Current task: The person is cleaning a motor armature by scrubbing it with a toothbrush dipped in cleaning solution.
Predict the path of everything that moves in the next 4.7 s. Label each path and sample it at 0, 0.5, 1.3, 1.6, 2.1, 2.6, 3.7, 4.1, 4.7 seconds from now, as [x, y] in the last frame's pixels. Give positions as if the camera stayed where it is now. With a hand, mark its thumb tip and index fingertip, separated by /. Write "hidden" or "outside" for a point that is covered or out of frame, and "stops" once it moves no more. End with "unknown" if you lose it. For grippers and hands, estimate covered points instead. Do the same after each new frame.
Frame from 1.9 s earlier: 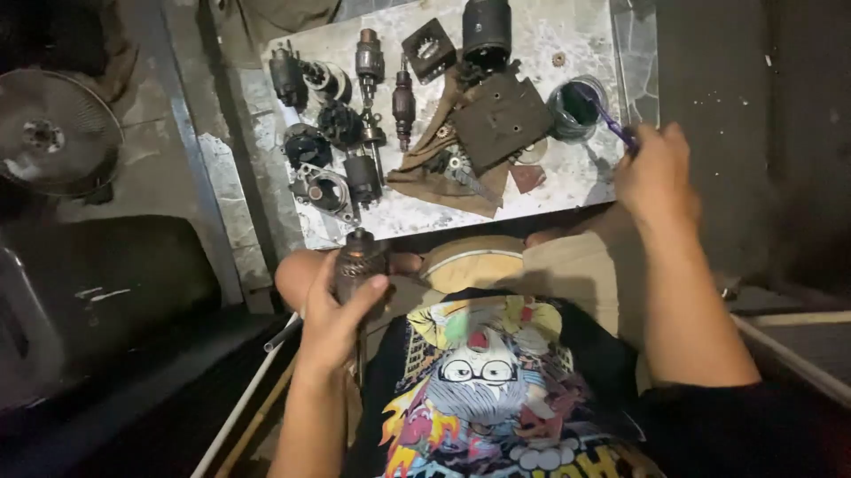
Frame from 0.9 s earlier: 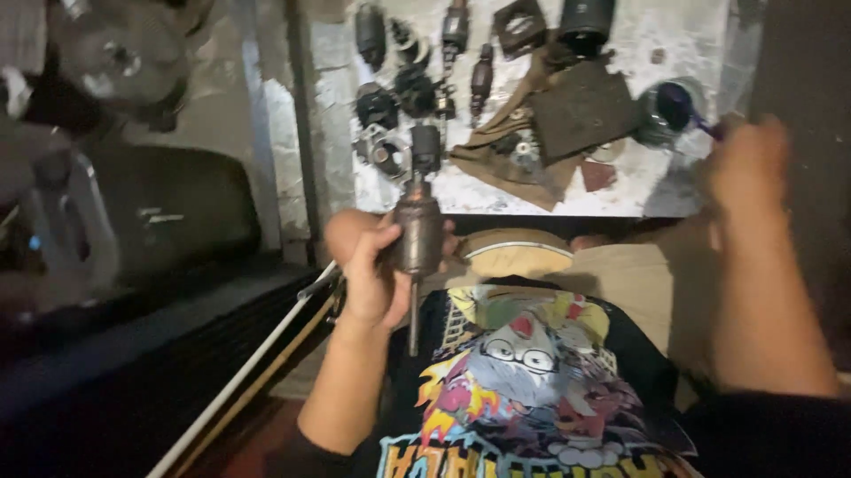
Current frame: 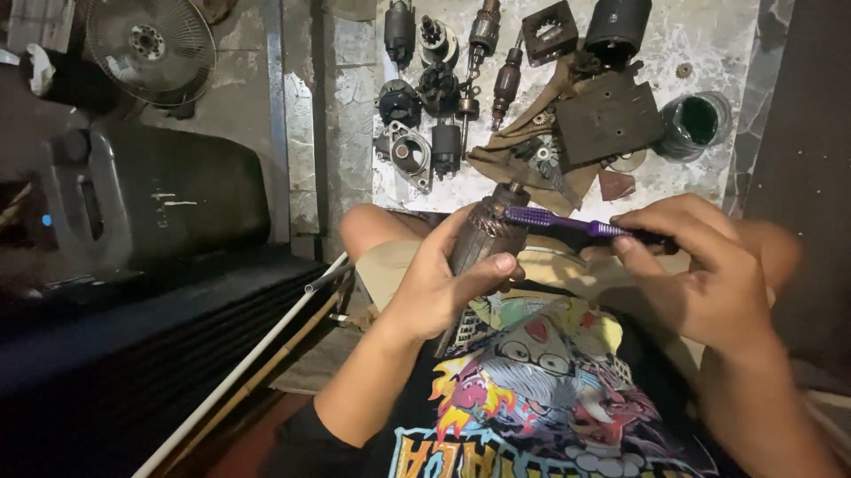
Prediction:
copper-wound motor armature with long shaft: [485, 244] [480, 247] [481, 246] [481, 245] [488, 242] [482, 234] [480, 245] [465, 234] [477, 230]
purple toothbrush: [589, 228] [589, 226] [584, 224] [568, 219] [559, 213] [575, 206] [544, 206] [604, 198] [575, 202]
left hand: [509, 265]/[511, 213] [498, 264]/[506, 225] [490, 255]/[501, 228] [498, 257]/[503, 220] [503, 251]/[505, 208] [510, 244]/[488, 200] [479, 248]/[495, 215] [467, 226]/[467, 195] [491, 233]/[498, 223]
right hand: [620, 252]/[625, 224] [626, 245]/[628, 219] [620, 244]/[621, 222] [610, 235]/[613, 211] [591, 225]/[601, 210] [599, 220]/[611, 206] [567, 217]/[577, 204] [623, 209]/[630, 197] [588, 212]/[603, 205]

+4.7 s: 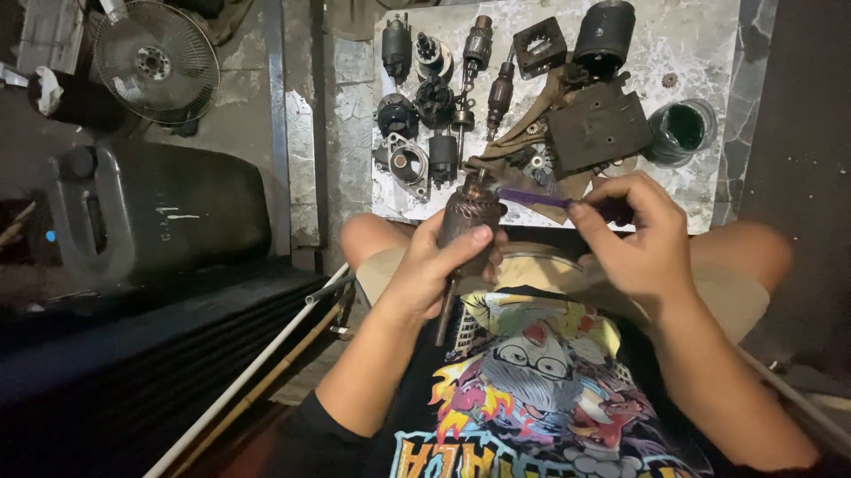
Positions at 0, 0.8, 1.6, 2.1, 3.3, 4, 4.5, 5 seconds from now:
copper-wound motor armature with long shaft: [468, 232] [473, 234] [473, 250] [472, 250] [467, 248] [471, 257] [468, 255] [479, 259]
purple toothbrush: [564, 204] [558, 203] [535, 212] [545, 216] [592, 213] [577, 219] [592, 221] [575, 240]
left hand: [482, 235]/[489, 226] [488, 230]/[475, 214] [489, 258]/[495, 237] [485, 265]/[493, 224] [502, 286]/[492, 229] [503, 291]/[491, 241] [504, 283]/[485, 230] [503, 287]/[495, 234]
right hand: [576, 214]/[590, 207] [567, 208]/[584, 203] [540, 212]/[563, 203] [556, 224]/[577, 208] [604, 223]/[623, 206] [589, 226]/[604, 211] [610, 225]/[622, 210] [591, 245]/[599, 230]

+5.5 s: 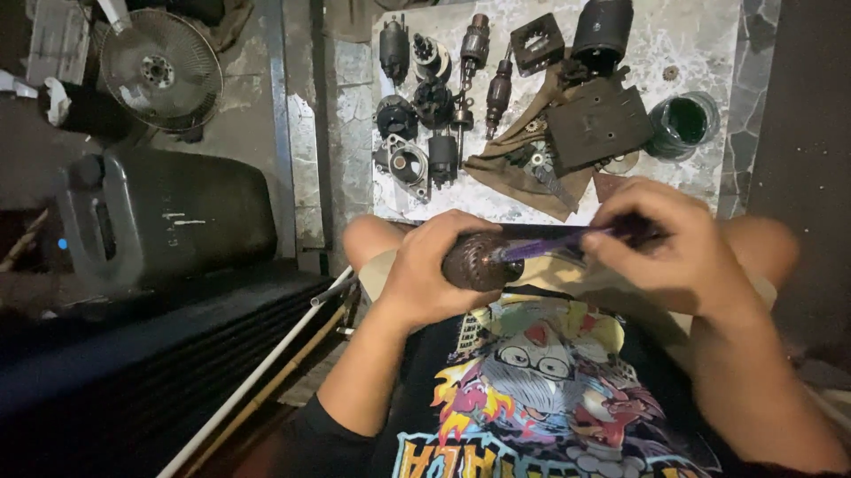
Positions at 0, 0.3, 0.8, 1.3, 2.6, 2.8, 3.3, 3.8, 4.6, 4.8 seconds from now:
copper-wound motor armature with long shaft: [477, 263] [473, 254] [431, 225] [431, 233] [430, 230] [427, 233] [428, 231] [426, 234] stops
purple toothbrush: [574, 240] [580, 231] [677, 112] [681, 107] [625, 136] [621, 137] [684, 102] [678, 103] [679, 111] [679, 111]
left hand: [493, 292]/[491, 231] [494, 280]/[485, 226] [489, 241]/[454, 216] [492, 236]/[462, 224] [492, 238]/[460, 221] [492, 237]/[458, 221] [492, 240]/[463, 224] [497, 242]/[464, 223] [476, 236]/[449, 222] [468, 249]/[446, 224]
right hand: [593, 246]/[599, 231] [595, 242]/[604, 224] [671, 155]/[682, 138] [673, 148]/[688, 129] [627, 173]/[640, 166] [632, 173]/[642, 167] [677, 146]/[690, 143] [669, 146]/[693, 138] [527, 184]/[521, 163] [519, 163]/[520, 157]

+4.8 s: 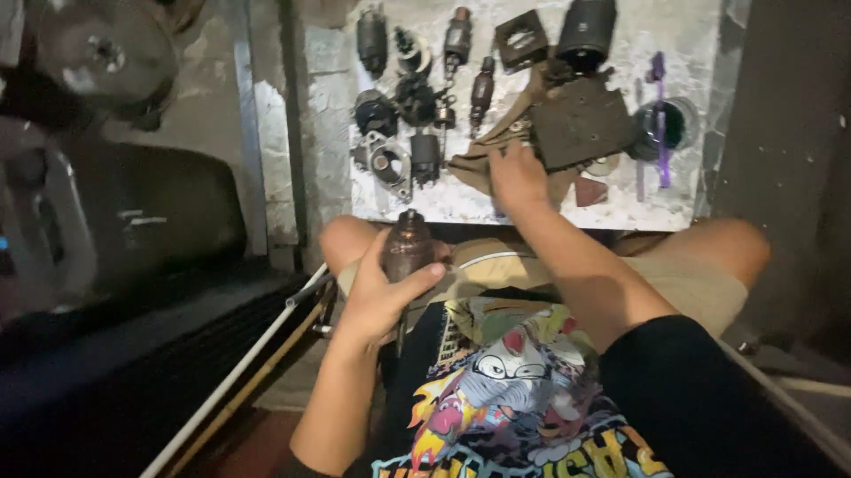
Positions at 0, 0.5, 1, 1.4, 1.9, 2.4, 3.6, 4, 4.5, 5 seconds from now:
copper-wound motor armature with long shaft: [407, 252] [430, 250] [441, 257] [447, 273] [453, 259] [463, 273] [457, 271] [458, 272] stops
small dark gray sandpaper piece: [507, 161] [492, 172] [443, 279] [480, 286] [466, 282] [507, 262] [512, 305] [512, 298] [523, 292] [511, 296]
left hand: [454, 268]/[430, 239] [470, 267]/[441, 238] [474, 278]/[445, 236] [482, 302]/[472, 269] [484, 283]/[456, 239] [483, 295]/[454, 247] [482, 295]/[461, 240] [451, 279]/[465, 236] [463, 283]/[464, 242] [465, 275]/[470, 236]
right hand: [502, 169]/[503, 163] [527, 174]/[517, 155] [474, 245]/[466, 241] [494, 258]/[487, 248] [482, 249]/[478, 244] [531, 220]/[515, 204] [522, 271]/[505, 260] [520, 286]/[509, 266] [512, 286]/[527, 280] [512, 264]/[504, 249]

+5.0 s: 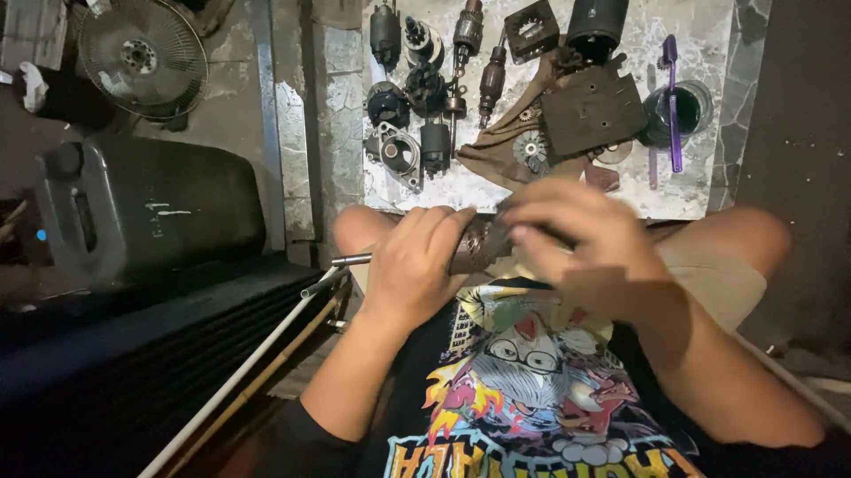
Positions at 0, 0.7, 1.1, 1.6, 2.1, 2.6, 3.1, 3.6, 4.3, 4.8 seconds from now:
copper-wound motor armature with long shaft: [465, 247] [469, 251] [454, 239] [467, 249] [469, 252] [465, 247] [462, 264] [463, 271] [447, 264] [455, 252]
small dark gray sandpaper piece: [499, 232] [496, 247] [542, 181] [504, 237] [513, 208] [480, 219] [508, 229] [477, 245] [469, 265] [500, 252]
left hand: [467, 250]/[471, 207] [464, 268]/[475, 212] [485, 269]/[460, 220] [479, 285]/[466, 221] [492, 287]/[478, 234] [496, 271]/[468, 224] [484, 298]/[476, 235] [478, 311]/[475, 250] [472, 294]/[460, 234] [481, 275]/[461, 220]
right hand: [513, 233]/[505, 218] [508, 273]/[504, 266] [573, 201]/[564, 175] [520, 247]/[510, 227] [543, 231]/[538, 210] [500, 259]/[486, 231] [538, 256]/[532, 234] [512, 255]/[497, 236] [500, 281]/[490, 254] [526, 282]/[522, 245]

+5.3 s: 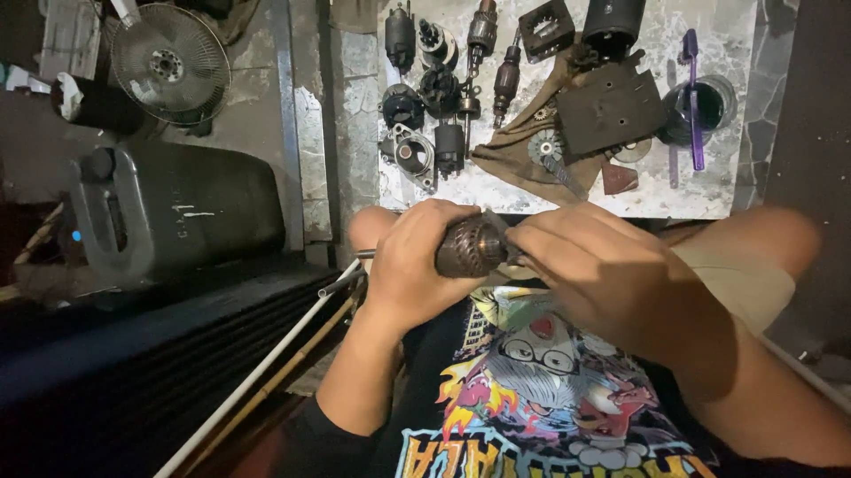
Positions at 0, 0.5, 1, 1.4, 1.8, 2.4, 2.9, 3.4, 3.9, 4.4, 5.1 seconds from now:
copper-wound motor armature with long shaft: [465, 247] [466, 240] [461, 241] [465, 243] [471, 245] [468, 253] [476, 244] [474, 228] [475, 243] [479, 245] [460, 237]
small dark gray sandpaper piece: [503, 239] [518, 226] [510, 221] [516, 231] [530, 244] [514, 249] [517, 212] [495, 209] [509, 214] [535, 214] [559, 183]
left hand: [485, 262]/[473, 215] [467, 235]/[472, 195] [474, 250]/[470, 201] [472, 248]/[471, 204] [465, 249]/[477, 204] [478, 287]/[480, 227] [496, 283]/[490, 229] [504, 258]/[495, 213] [498, 280]/[499, 226] [503, 284]/[495, 228] [473, 249]/[489, 212]
right hand: [538, 267]/[515, 237] [528, 248]/[523, 222] [526, 241]/[525, 220] [528, 258]/[518, 226] [532, 269]/[546, 259] [522, 264]/[525, 257] [533, 234]/[530, 213] [517, 227]/[510, 202] [529, 232]/[521, 210] [554, 226]/[552, 220] [581, 210]/[593, 161]

